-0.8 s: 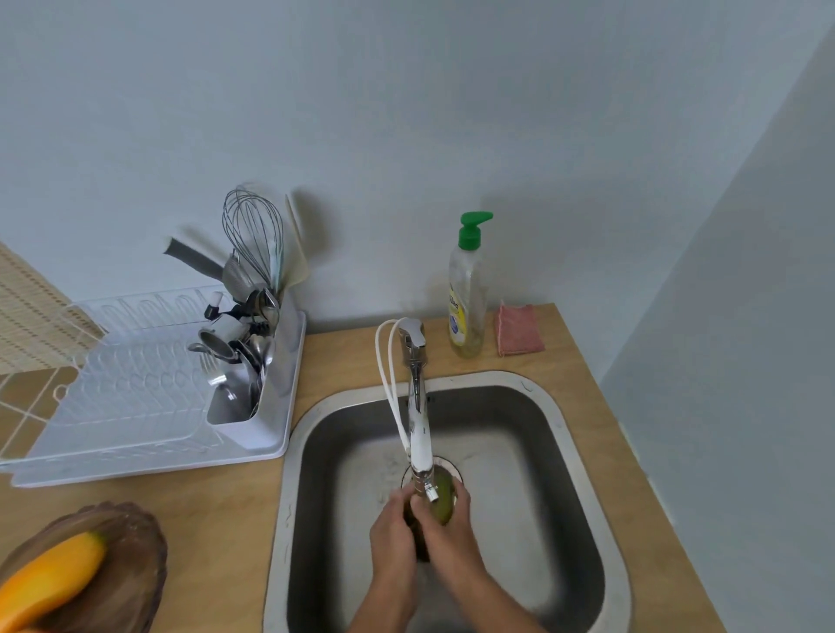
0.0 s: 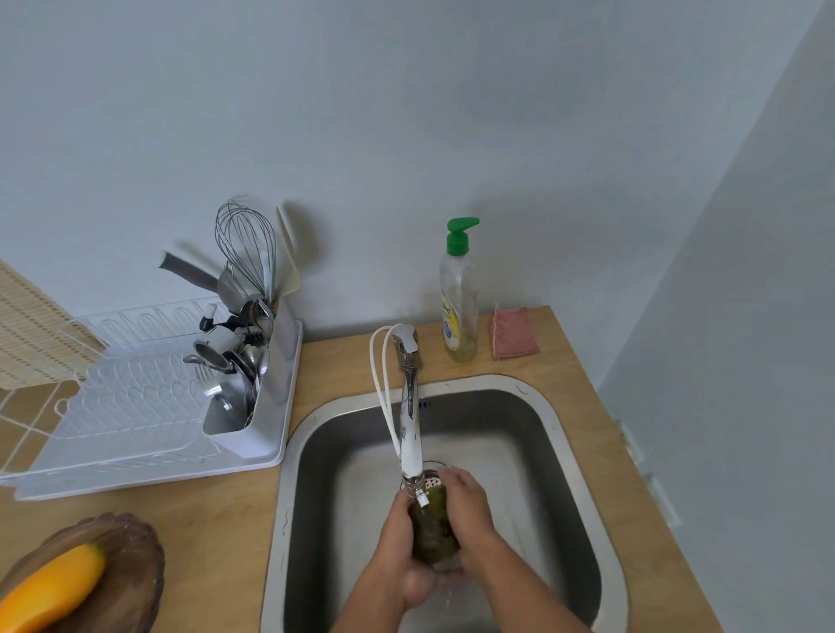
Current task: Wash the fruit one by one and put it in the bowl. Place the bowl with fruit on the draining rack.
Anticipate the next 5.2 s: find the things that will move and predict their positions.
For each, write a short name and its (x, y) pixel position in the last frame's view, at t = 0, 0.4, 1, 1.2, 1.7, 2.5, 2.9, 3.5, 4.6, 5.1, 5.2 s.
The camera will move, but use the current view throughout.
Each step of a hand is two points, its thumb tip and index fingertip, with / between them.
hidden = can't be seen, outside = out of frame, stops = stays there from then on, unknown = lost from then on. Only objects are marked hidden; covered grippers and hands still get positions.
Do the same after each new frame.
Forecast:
green mango: (432, 525) (436, 534) (411, 530) (428, 531) (437, 549) (198, 592) outside outside (105, 626) stops
left hand: (421, 485)/(456, 498) (426, 504)/(430, 492) (395, 502)/(400, 497) (435, 509)/(413, 500) (405, 526)/(407, 538) outside/(136, 611) outside outside (384, 494)/(376, 460) (370, 477)/(359, 450) (371, 486)/(361, 458)
right hand: (440, 471)/(430, 474) (429, 482)/(423, 489) (400, 490)/(400, 501) (433, 483)/(418, 503) (464, 524)/(458, 537) (225, 548)/(222, 543) (63, 582)/(81, 551) (67, 602)/(98, 592) (455, 435)/(448, 415) (434, 397)/(416, 351) (446, 423)/(426, 363)

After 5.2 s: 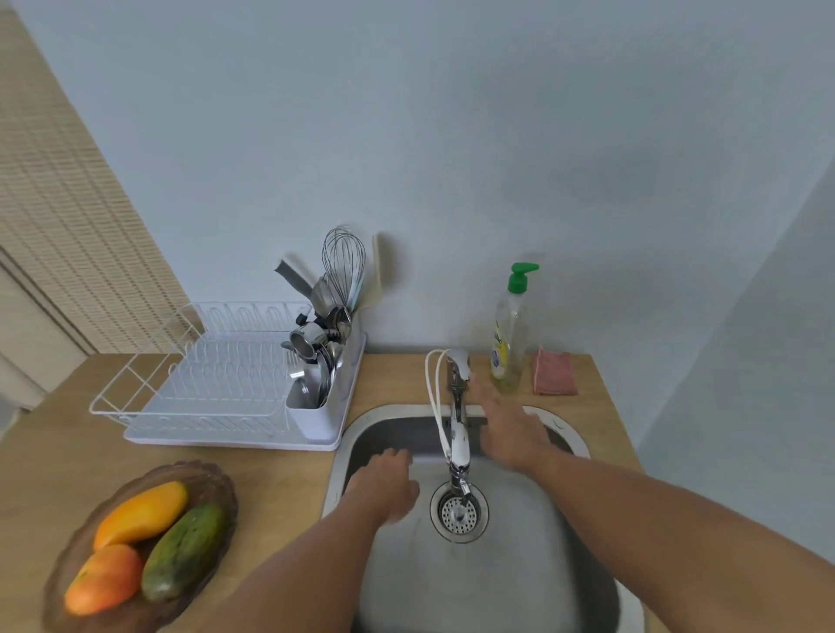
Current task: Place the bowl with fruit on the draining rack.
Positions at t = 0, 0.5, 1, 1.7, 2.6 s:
green mango: (184, 551) (184, 551) (184, 551) (184, 551) (196, 353)
brown glass bowl: (144, 548) (144, 548) (144, 548) (147, 555) (158, 353)
yellow mango: (141, 514) (141, 514) (141, 514) (141, 514) (148, 330)
round orange-red fruit: (104, 580) (104, 580) (104, 580) (104, 580) (128, 374)
left hand: (415, 479)/(407, 455) (343, 467)/(345, 458) (104, 517)/(96, 512) (54, 589)/(56, 574) (84, 372)/(77, 370)
right hand: (488, 435)/(477, 380) (385, 510)/(391, 513) (207, 484)/(224, 480) (224, 513)/(219, 501) (242, 333)/(244, 334)

